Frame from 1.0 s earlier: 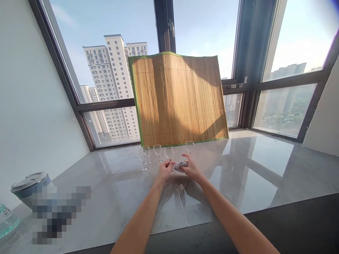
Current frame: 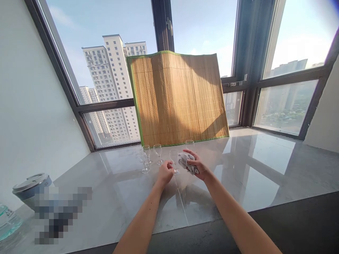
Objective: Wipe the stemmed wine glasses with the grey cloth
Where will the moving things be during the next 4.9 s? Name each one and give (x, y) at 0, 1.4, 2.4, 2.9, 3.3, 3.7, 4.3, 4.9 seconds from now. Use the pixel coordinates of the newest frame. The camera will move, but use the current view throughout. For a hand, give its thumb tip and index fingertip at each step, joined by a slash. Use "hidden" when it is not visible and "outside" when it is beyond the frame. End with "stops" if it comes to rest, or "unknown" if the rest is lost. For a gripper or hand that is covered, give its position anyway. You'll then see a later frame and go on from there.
grey cloth: (187, 162) (178, 167) (179, 169) (178, 165) (179, 164) (181, 166) (179, 166) (182, 163)
clear stemmed wine glass: (174, 161) (193, 154) stops
clear stemmed wine glass: (144, 162) (145, 160) (156, 157) (170, 165) (173, 164) (174, 165) (168, 157) (165, 159)
left hand: (172, 169)/(173, 165) (151, 164)/(143, 162) (161, 162)/(158, 158) (170, 167)/(173, 163) (166, 167)/(171, 161) (168, 167)/(172, 162) (175, 162)/(175, 164) (173, 161)/(171, 165)
right hand: (186, 160)/(183, 151) (183, 176)/(178, 168) (182, 170)/(179, 160) (178, 166)/(175, 159) (181, 166)/(180, 157) (179, 165)/(180, 156) (177, 166)/(179, 158) (180, 162)/(181, 154)

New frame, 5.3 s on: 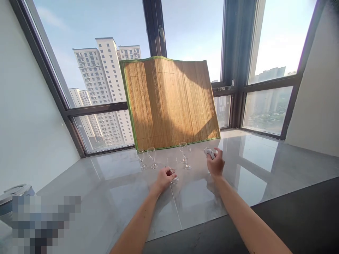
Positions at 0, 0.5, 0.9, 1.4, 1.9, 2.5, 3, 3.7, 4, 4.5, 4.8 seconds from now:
grey cloth: (211, 153) (207, 156) (210, 155) (215, 152) (164, 165) (172, 169) (173, 168) (174, 161) (170, 169) (173, 162) (170, 168)
clear stemmed wine glass: (172, 169) (183, 166) (192, 164) stops
clear stemmed wine glass: (152, 157) (152, 157) (152, 157) (152, 157) (153, 160) (152, 162) (154, 161) (165, 166) (165, 168) (160, 162) (159, 161)
left hand: (178, 176)/(177, 175) (178, 185)/(185, 178) (187, 186)/(190, 174) (157, 164)/(150, 158) (159, 164)/(157, 161) (158, 166)/(156, 167) (159, 167)/(158, 167) (159, 169)/(163, 168) (159, 169)/(163, 168) (159, 167)/(160, 166) (167, 165)/(166, 164)
right hand: (209, 154)/(214, 149) (207, 157)/(211, 152) (210, 156)/(214, 152) (212, 153)/(222, 149) (165, 167)/(164, 158) (174, 172)/(171, 165) (175, 170)/(173, 163) (175, 163)/(173, 159) (170, 170)/(170, 160) (171, 163)/(174, 157) (170, 170)/(169, 161)

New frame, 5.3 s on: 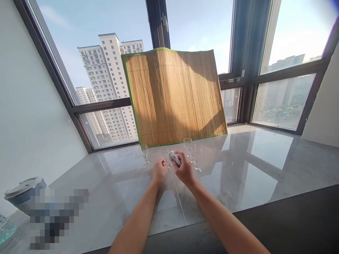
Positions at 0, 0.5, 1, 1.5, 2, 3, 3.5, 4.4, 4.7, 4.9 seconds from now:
grey cloth: (175, 159) (174, 159) (171, 167) (172, 164) (174, 162) (172, 163) (177, 164) stops
clear stemmed wine glass: (165, 158) (171, 156) (176, 150) stops
clear stemmed wine glass: (145, 155) (145, 155) (145, 155) (148, 156) (160, 157) (162, 154) (171, 163) (170, 155) (162, 153) (157, 154)
left hand: (168, 163)/(166, 161) (169, 170)/(172, 171) (144, 161)/(137, 158) (153, 160)/(151, 159) (162, 163)/(163, 163) (160, 161)/(161, 161) (165, 165)/(167, 168) (173, 163)/(173, 164) (170, 159)/(170, 158) (170, 159)/(167, 159)
right hand: (174, 161)/(174, 155) (173, 162)/(172, 156) (174, 170)/(171, 163) (177, 166)/(175, 161) (177, 164)/(176, 159) (175, 168)/(174, 153) (181, 168)/(178, 158) (180, 168)/(182, 157) stops

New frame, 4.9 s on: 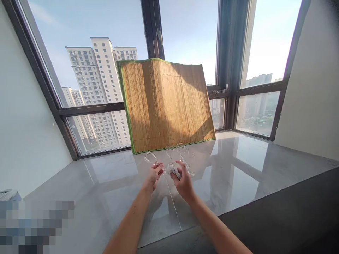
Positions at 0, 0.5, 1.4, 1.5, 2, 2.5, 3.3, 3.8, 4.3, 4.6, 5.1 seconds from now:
grey cloth: (174, 170) (201, 157) stops
clear stemmed wine glass: (190, 164) (190, 164) (190, 164) (190, 164) (190, 164) (190, 164) (190, 164) (186, 166) (147, 170) (143, 167) (143, 166)
clear stemmed wine glass: (153, 160) (167, 170) (174, 164) (174, 165) (161, 171) (169, 162) (143, 158) stops
left hand: (165, 165)/(162, 165) (171, 173)/(171, 173) (177, 180)/(179, 175) (176, 180)/(178, 175) (156, 166)/(159, 167) (175, 177)/(175, 173) (163, 172)/(163, 169) (193, 184)/(193, 176) (155, 182)/(156, 178) (150, 179)/(147, 176) (186, 177)/(185, 169)
right hand: (174, 174)/(175, 163) (202, 157)/(202, 149) (205, 159)/(204, 151) stops

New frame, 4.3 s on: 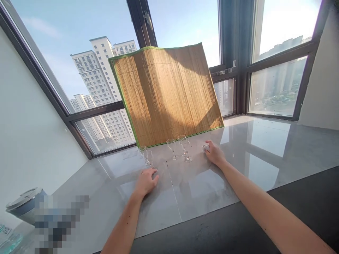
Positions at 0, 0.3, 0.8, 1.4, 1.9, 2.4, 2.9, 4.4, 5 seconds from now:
clear stemmed wine glass: (186, 150) (186, 150) (186, 149) (175, 161) (147, 169) stops
clear stemmed wine glass: (172, 149) (172, 149) (172, 149) (172, 149) (172, 149) (172, 147) (159, 148) (154, 150) (154, 150)
clear stemmed wine glass: (183, 144) (183, 144) (183, 144) (183, 144) (183, 144) (183, 144) (183, 144) (183, 144) (161, 155)
left hand: (158, 175)/(159, 171) (153, 173)/(150, 169) (188, 169)/(187, 161) (184, 183)/(184, 174) (153, 191)/(152, 181) (185, 157)/(180, 154) (170, 157)/(166, 156) (193, 156)/(190, 152) (172, 166)/(169, 164)

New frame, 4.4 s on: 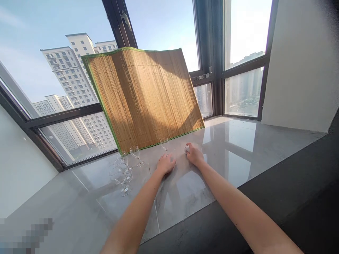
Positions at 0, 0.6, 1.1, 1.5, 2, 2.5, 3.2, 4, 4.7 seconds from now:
grey cloth: (188, 149) (187, 150) (188, 150) (188, 152) (177, 153) (156, 158) (156, 156) (162, 162) (163, 159)
clear stemmed wine glass: (121, 180) (121, 180) (121, 180) (118, 188) (122, 178) (129, 170) (147, 156) (154, 166) (148, 158)
clear stemmed wine glass: (165, 147) (142, 161) (136, 162) stops
left hand: (175, 159)/(172, 155) (154, 172)/(151, 170) (138, 179)/(140, 178) (120, 189)/(112, 182) (126, 186)/(127, 189) (132, 179)/(134, 181) (147, 165)/(150, 166) (145, 172)/(149, 172) (150, 165)/(153, 167)
right hand: (189, 151)/(187, 145) (188, 152)/(187, 146) (188, 153)/(187, 147) (188, 153)/(187, 146) (177, 155)/(176, 148) (156, 158)/(156, 148) (153, 159)/(155, 147) (156, 164)/(153, 153) (157, 157)/(160, 150)

